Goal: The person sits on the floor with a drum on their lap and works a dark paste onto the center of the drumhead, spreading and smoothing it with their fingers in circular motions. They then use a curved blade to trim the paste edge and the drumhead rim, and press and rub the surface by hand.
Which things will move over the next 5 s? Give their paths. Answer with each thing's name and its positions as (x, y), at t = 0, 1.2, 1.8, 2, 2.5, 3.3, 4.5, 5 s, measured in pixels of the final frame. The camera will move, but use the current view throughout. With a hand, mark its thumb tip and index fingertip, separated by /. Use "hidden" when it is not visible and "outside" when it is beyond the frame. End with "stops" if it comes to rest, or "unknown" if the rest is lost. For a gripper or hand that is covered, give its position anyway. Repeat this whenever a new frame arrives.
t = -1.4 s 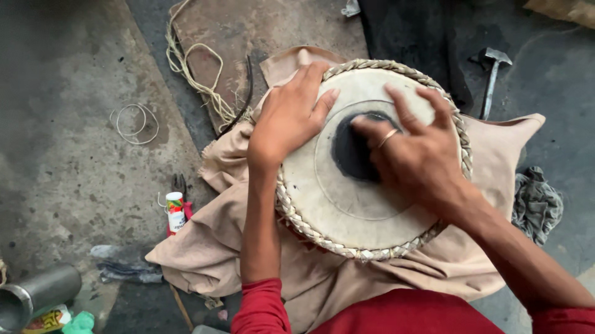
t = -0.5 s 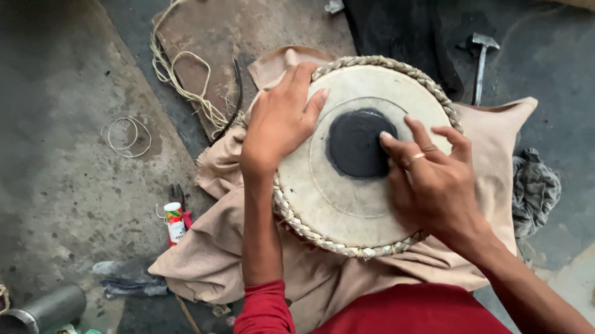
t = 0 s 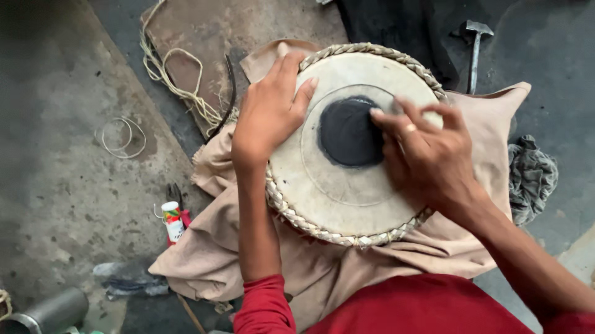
tabla drum with braided rim: (358, 145) (358, 144) (360, 141) (368, 143) (373, 143) (366, 143) (363, 141) (358, 140)
left hand: (314, 81)/(303, 57) (313, 80)/(301, 56) (315, 80)/(302, 54) (322, 79)/(308, 52) (326, 80)/(311, 57) (321, 80)/(307, 55) (314, 77)/(301, 51) (311, 78)/(298, 54)
right hand: (386, 145)/(375, 125) (383, 144)/(372, 131) (384, 140)/(375, 127) (389, 147)/(376, 137) (393, 147)/(381, 132) (389, 146)/(379, 127) (384, 143)/(374, 127) (378, 127)/(367, 113)

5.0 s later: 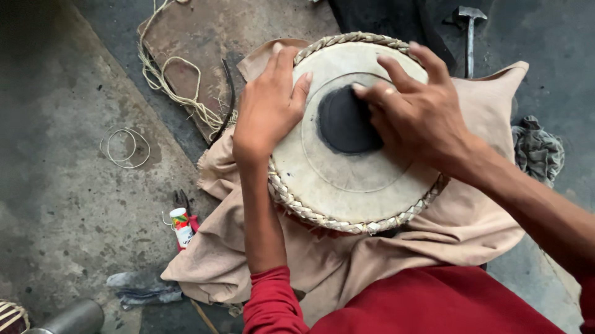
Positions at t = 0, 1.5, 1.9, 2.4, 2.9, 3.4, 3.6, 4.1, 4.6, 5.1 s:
tabla drum with braided rim: (359, 133) (357, 134) (360, 135) (361, 135) (361, 135) (355, 144) (358, 147) (368, 149) stops
left hand: (308, 75)/(294, 53) (302, 79)/(287, 53) (300, 80)/(286, 53) (305, 80)/(291, 56) (304, 79)/(292, 54) (298, 86)/(286, 61) (299, 91)/(286, 64) (319, 96)/(294, 60) (320, 98)/(291, 57) (321, 99)/(289, 57)
right hand: (378, 118)/(366, 104) (380, 131)/(375, 116) (356, 144)/(341, 130) (380, 147)/(374, 136) (371, 125)/(363, 110) (357, 150)/(337, 138) (370, 155)/(351, 133) (402, 224)/(387, 165) (432, 240)/(427, 174) (385, 165)/(382, 131)

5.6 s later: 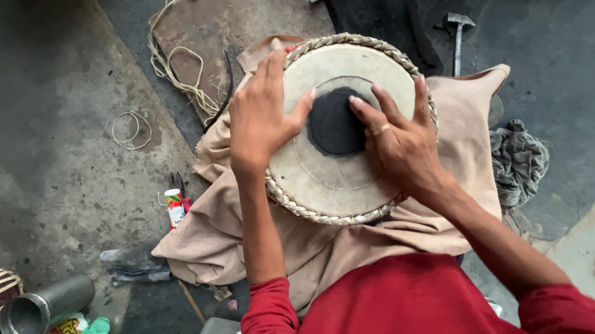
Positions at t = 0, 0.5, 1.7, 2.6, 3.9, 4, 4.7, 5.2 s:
tabla drum with braided rim: (349, 129) (348, 124) (326, 103) stops
flexible metal scraper blade: hidden hidden hidden hidden (384, 133) (400, 131) (401, 135) (415, 139)
left hand: (311, 92)/(283, 49) (308, 80)/(287, 47) (237, 99)/(228, 95) (225, 141)/(224, 138) (324, 190)/(311, 181) (350, 191)/(327, 187) (366, 191)/(338, 191) (370, 196)/(344, 195)
right hand: (373, 123)/(363, 107) (363, 131)/(349, 122) (359, 147)/(343, 100) (388, 97)/(420, 44) (416, 140)/(391, 81) (436, 134)/(400, 86) (436, 139)/(430, 93) (450, 135)/(478, 85)

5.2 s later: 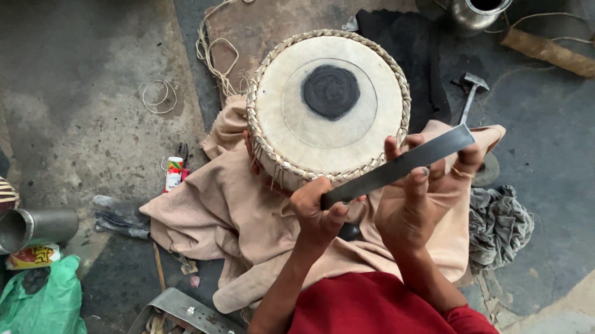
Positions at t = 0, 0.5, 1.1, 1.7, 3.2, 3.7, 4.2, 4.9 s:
flexible metal scraper blade: (400, 167) (391, 173) (396, 185) (404, 183) (347, 159) (357, 171) (351, 174) (330, 62)
left hand: (345, 206)/(326, 205) (329, 204)/(313, 196) (327, 200)/(315, 189) (333, 201)/(317, 189) (315, 185)/(282, 191) (334, 188)/(289, 190) (335, 190)/(289, 191) (280, 94)/(288, 74)
right hand: (427, 168)/(467, 135) (416, 182)/(409, 140) (406, 210)/(397, 152) (413, 186)/(433, 147) (419, 56)/(421, 49) (453, 81)/(445, 73) (403, 155)/(393, 143) (374, 81)/(375, 73)

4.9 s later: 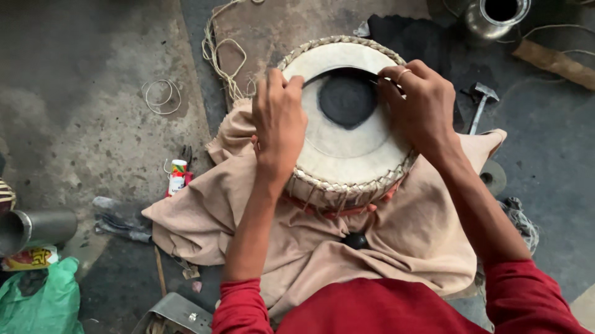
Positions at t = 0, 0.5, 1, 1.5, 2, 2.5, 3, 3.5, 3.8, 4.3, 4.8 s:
flexible metal scraper blade: (342, 70) (355, 126) (330, 80) (359, 112) (326, 82) (360, 120) (351, 108) (333, 70) (354, 115) (382, 105) (424, 107)
left hand: (289, 100)/(298, 80) (305, 166)/(316, 151) (303, 123)/(306, 109) (326, 156)/(334, 135) (325, 135)/(311, 108) (363, 187)/(344, 150) (370, 174)/(341, 138) (325, 121)/(313, 86) (329, 173)/(328, 139) (355, 172)/(357, 138) (401, 172)/(399, 150)
right hand: (386, 90)/(387, 82) (395, 122)/(379, 114) (379, 86)/(352, 79) (407, 100)/(382, 95) (371, 70)/(359, 71) (385, 92)/(375, 92) (373, 82)/(365, 83) (382, 72)/(382, 68) (387, 106)/(389, 99) (489, 74)/(513, 63) (428, 158)/(413, 147)

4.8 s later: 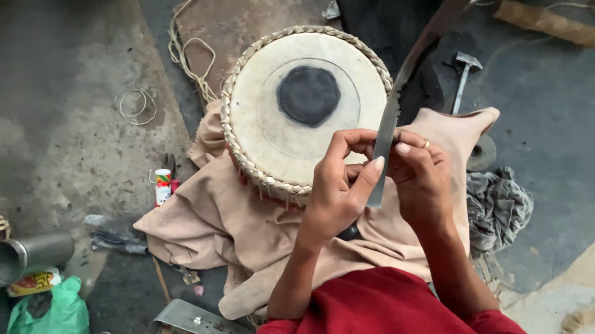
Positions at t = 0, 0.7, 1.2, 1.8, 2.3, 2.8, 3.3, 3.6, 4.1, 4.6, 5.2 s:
flexible metal scraper blade: (399, 88) (410, 89) (406, 103) (398, 129) (281, 133) (275, 122) (278, 127) (278, 128) (277, 128) (285, 130) (299, 143)
left hand: (380, 160)/(377, 136) (391, 172)/(385, 151) (382, 182)/(383, 160) (383, 197)/(382, 174) (297, 190)/(297, 178) (295, 176)/(292, 165) (296, 184)/(292, 173) (295, 184)/(290, 173) (295, 185)/(290, 173) (301, 186)/(296, 175) (309, 192)/(305, 180)
right hand: (410, 139)/(394, 129) (406, 142)/(388, 131) (409, 125)/(389, 113) (439, 83)/(422, 70) (436, 48)/(436, 38) (396, 33)/(396, 32) (399, 43)/(395, 27) (396, 51)/(401, 41) (389, 68)/(389, 56) (399, 52)/(403, 47) (423, 27)/(437, 23)

